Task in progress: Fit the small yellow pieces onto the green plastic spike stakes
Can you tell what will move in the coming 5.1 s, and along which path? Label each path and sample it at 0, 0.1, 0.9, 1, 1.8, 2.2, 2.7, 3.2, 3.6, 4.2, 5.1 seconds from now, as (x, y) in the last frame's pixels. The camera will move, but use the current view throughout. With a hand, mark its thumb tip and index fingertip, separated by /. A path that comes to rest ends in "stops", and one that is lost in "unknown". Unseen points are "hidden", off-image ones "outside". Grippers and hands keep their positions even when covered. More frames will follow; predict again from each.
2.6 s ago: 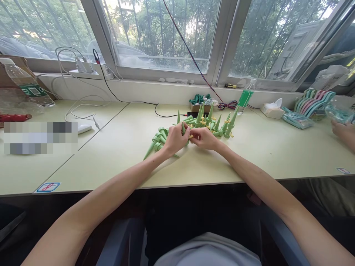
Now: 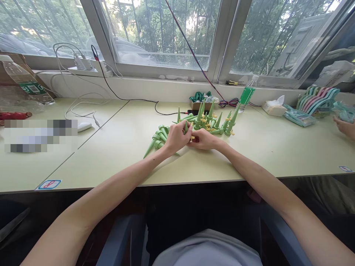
right hand: (188, 144)/(192, 144) (188, 145)/(192, 144) (188, 145)/(192, 144) (188, 144)/(193, 143) (189, 144)/(194, 143) (190, 143)/(195, 142) (191, 139)/(192, 139) (190, 131)/(189, 133) (191, 130)/(192, 134) (190, 133)/(192, 134) (194, 136)/(196, 137)

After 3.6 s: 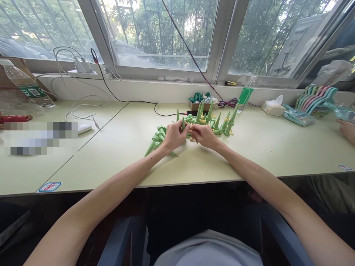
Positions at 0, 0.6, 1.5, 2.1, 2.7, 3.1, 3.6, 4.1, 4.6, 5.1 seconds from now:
green plastic spike stake: (184, 126) (181, 124) (186, 132) (187, 137) (187, 137) (187, 137) (187, 137) (187, 137) (188, 134) (184, 126)
left hand: (190, 126)/(188, 130) (188, 125)/(186, 127) (190, 133)/(189, 134) (193, 129)/(188, 129) (191, 131)/(189, 132) (191, 130)/(189, 131) (189, 130)/(190, 130) (190, 130)/(187, 133) (193, 137)/(189, 138) (190, 130)/(189, 131)
right hand: (190, 131)/(191, 135) (190, 134)/(192, 134) (194, 136)/(195, 138) (194, 126)/(196, 128) (191, 128)/(192, 129) (192, 128)/(192, 128) (191, 128)/(192, 129) (192, 125)/(194, 128) stops

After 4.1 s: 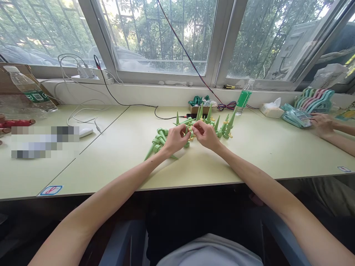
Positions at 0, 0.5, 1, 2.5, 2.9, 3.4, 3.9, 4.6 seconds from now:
green plastic spike stake: (187, 140) (188, 137) (184, 129) stops
left hand: (190, 133)/(187, 136) (193, 139)/(189, 141) (190, 133)/(189, 134) stops

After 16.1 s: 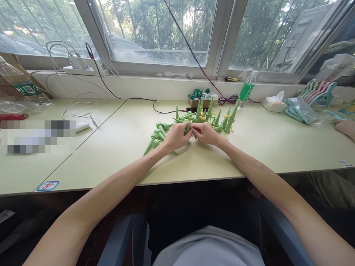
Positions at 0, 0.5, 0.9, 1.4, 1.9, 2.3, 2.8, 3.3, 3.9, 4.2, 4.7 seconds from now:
right hand: (193, 130)/(195, 136) (193, 131)/(196, 137) (194, 131)/(196, 136) (194, 131)/(196, 136) (194, 131)/(195, 136) (192, 129)/(196, 134) (192, 128)/(193, 132) (192, 126)/(197, 133) (190, 126)/(191, 129) stops

